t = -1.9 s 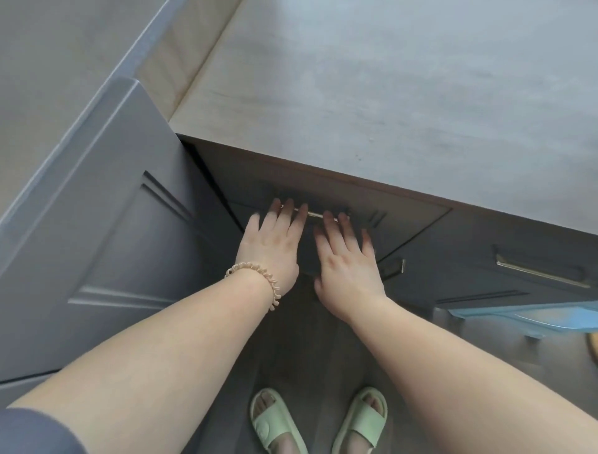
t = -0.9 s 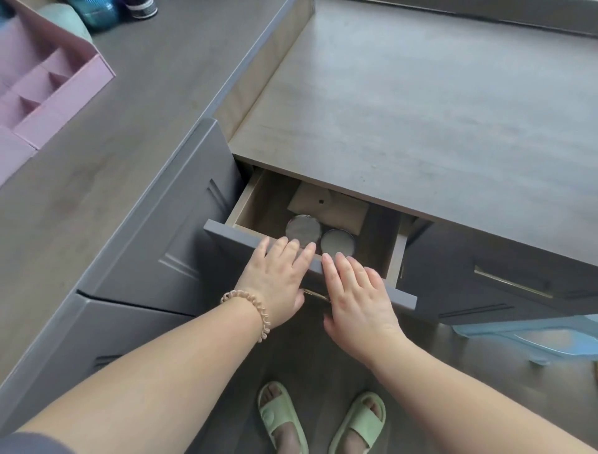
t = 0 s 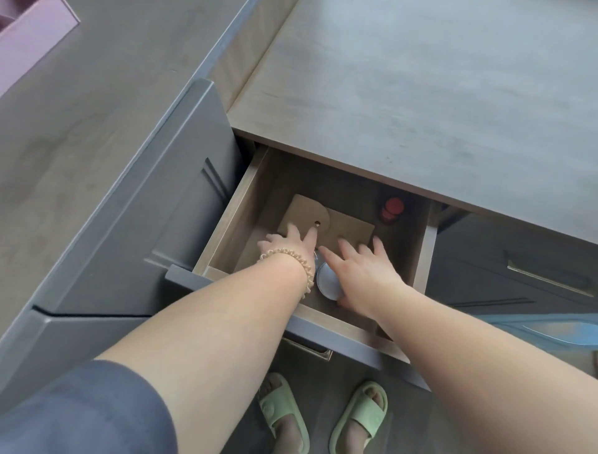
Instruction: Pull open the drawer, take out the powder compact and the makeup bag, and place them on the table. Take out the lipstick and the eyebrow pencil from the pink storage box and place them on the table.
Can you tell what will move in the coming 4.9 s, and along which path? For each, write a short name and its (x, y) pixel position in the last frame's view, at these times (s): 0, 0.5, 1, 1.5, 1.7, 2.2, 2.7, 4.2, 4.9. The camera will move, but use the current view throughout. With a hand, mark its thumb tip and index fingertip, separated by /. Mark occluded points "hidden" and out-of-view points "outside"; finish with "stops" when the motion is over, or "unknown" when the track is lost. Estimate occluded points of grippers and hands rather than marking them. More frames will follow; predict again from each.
marbled blue-grey round compact: (316, 239) (310, 259) (410, 197) (431, 139) (403, 114) (376, 84) (372, 87) stops
silver round powder compact: (332, 281) (338, 276) (449, 228) (473, 142) (447, 108) (424, 80) stops
beige makeup pouch: (327, 227) (327, 227) (327, 227) (327, 227) (327, 227) (327, 227) (321, 232) (500, 57) (545, 37)
left hand: (303, 277)/(309, 226) (305, 276)/(309, 239) (426, 231)/(418, 158) (463, 156)/(418, 83) (430, 127)/(390, 63) (394, 95)/(359, 43) (310, 234)/(296, 218) (481, 82)/(448, 18) (400, 64)/(364, 1)
right hand: (341, 292)/(321, 242) (347, 288)/(327, 249) (460, 264)/(452, 194) (488, 168)/(475, 107) (454, 125)/(451, 71) (417, 86)/(427, 40) (345, 245)/(328, 220) (507, 73)/(505, 22) (406, 53)/(381, 18)

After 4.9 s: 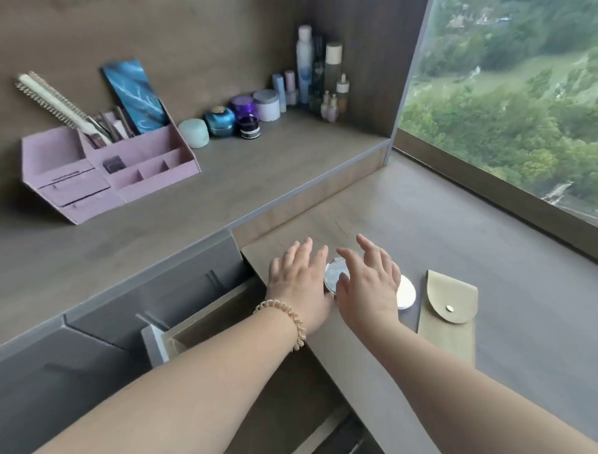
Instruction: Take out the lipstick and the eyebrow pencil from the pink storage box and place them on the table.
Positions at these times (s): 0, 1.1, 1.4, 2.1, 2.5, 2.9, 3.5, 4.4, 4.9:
small pink organizer drawer: (95, 205) (57, 206) (65, 213) (81, 225) (103, 224) stops
pink lip gloss tube: hidden hidden hidden (71, 229) (78, 225) (85, 221) (101, 189) (379, 245) (400, 260)
white lip gloss cap with wand: hidden hidden hidden (62, 223) (70, 211) (78, 198) (91, 177) (381, 236) (404, 252)
black and silver lipstick: hidden hidden hidden (78, 215) (100, 218) (101, 211) (119, 185) (410, 251) (416, 261)
left hand: (334, 282)/(325, 236) (48, 225)/(41, 181) (37, 208)/(34, 178) (53, 222)/(34, 177) (92, 233)/(74, 238) (79, 220)/(79, 214) (109, 192)/(96, 163) (383, 251)/(388, 233) (403, 265)/(407, 249)
right hand: (345, 276)/(339, 247) (81, 215)/(73, 198) (81, 209)/(77, 200) (77, 229)/(88, 225) (103, 212)/(116, 201) (106, 218)/(119, 213) (113, 189)/(118, 176) (404, 253)/(407, 250) (414, 261)/(418, 256)

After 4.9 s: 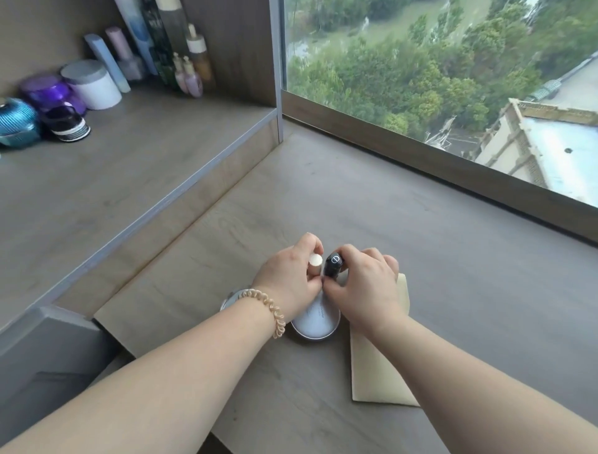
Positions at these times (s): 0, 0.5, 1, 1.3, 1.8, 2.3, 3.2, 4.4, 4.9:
left hand: (319, 275)/(319, 254) (322, 279)/(320, 247) (199, 257)/(191, 214) outside outside outside outside outside outside
right hand: (329, 269)/(334, 260) (320, 281)/(329, 243) (220, 253)/(216, 196) outside outside outside outside outside outside

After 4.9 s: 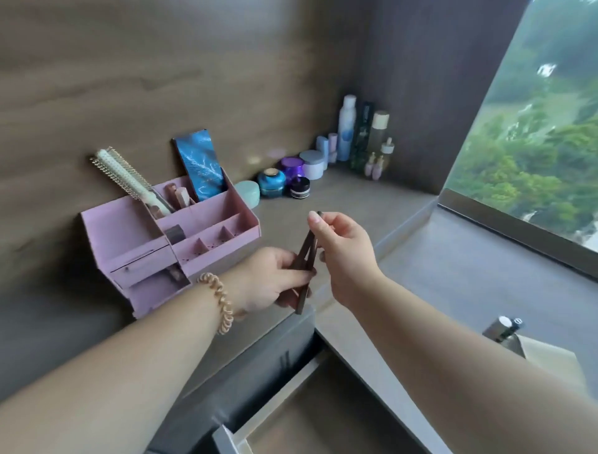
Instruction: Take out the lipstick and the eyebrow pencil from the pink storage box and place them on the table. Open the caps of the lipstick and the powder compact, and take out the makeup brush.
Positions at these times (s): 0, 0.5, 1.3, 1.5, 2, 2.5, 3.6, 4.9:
black and silver lipstick: (512, 328) (512, 328) (512, 328) (512, 328) (512, 328) (522, 333) (576, 396) outside
black square lipstick cap: hidden hidden hidden hidden hidden hidden (578, 382) outside
brown eyebrow pencil: (302, 257) (514, 387) (528, 411) (521, 415) (515, 412) stops
brown eyebrow pencil: (308, 265) (556, 405) (597, 428) outside (597, 442) stops
left hand: (309, 272)/(314, 277) (494, 383)/(490, 398) (486, 407)/(473, 399) (473, 397)/(460, 383) (503, 368)/(496, 356) (542, 378)/(530, 364) outside/(597, 407) outside
right hand: (308, 213)/(311, 224) (525, 370)/(530, 373) (567, 413)/(556, 386) (565, 398)/(557, 372) (544, 348)/(535, 325) (525, 333)/(522, 324) (564, 419)/(549, 421) outside

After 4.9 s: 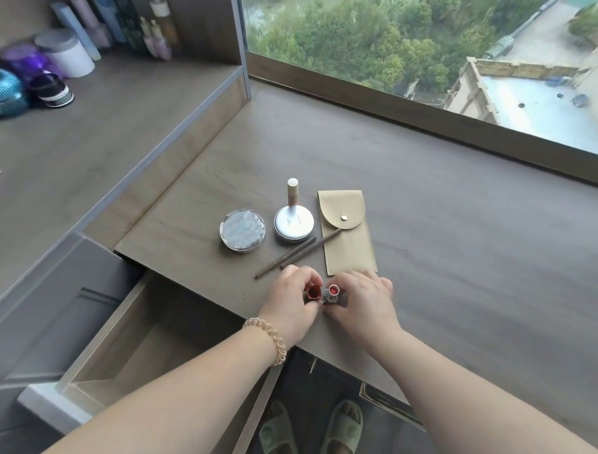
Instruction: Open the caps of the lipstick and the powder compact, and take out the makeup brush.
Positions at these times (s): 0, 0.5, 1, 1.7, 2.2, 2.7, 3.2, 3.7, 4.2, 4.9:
pink lip gloss tube: (292, 194) (292, 194) (292, 196) (282, 222) (272, 248) (283, 256) (271, 275) (270, 271) (324, 319) (324, 314)
white lip gloss cap with wand: (292, 185) (292, 185) hidden hidden (287, 238) (307, 238) (328, 237) (345, 240) (363, 300) (344, 310)
left hand: (319, 300)/(325, 288) (316, 304)/(322, 270) (272, 231)/(272, 222) (279, 233)/(288, 236) (288, 253)/(275, 257) (298, 261)/(284, 263) (285, 271)/(271, 288) (282, 284)/(275, 271) (333, 326)/(333, 317) (335, 321)/(324, 308)
right hand: (325, 300)/(328, 291) (342, 231)/(341, 221) (295, 188)/(283, 179) (256, 213)/(284, 235) (268, 241)/(284, 247) (281, 246)/(301, 263) (326, 257)/(326, 239) (343, 245)/(346, 247) (359, 301)/(365, 303) (341, 325)/(340, 306)

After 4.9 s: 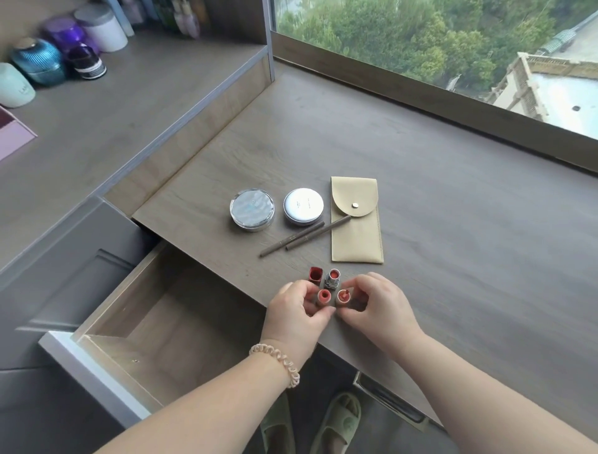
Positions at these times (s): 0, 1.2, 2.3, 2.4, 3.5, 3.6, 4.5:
silver round powder compact: (304, 206) (300, 206) (341, 231) (348, 222) (337, 234) (339, 229) (357, 252)
left hand: (333, 305)/(323, 292) (273, 241)/(269, 227) (334, 242)/(370, 208) (338, 239)/(367, 198) (360, 235)/(355, 207) (368, 230)/(353, 200) (361, 288)/(361, 216)
right hand: (340, 311)/(341, 292) (296, 221)/(299, 193) (323, 247)/(319, 211) (331, 243)/(327, 204) (351, 240)/(328, 203) (348, 237)/(330, 193) (390, 194)/(374, 197)

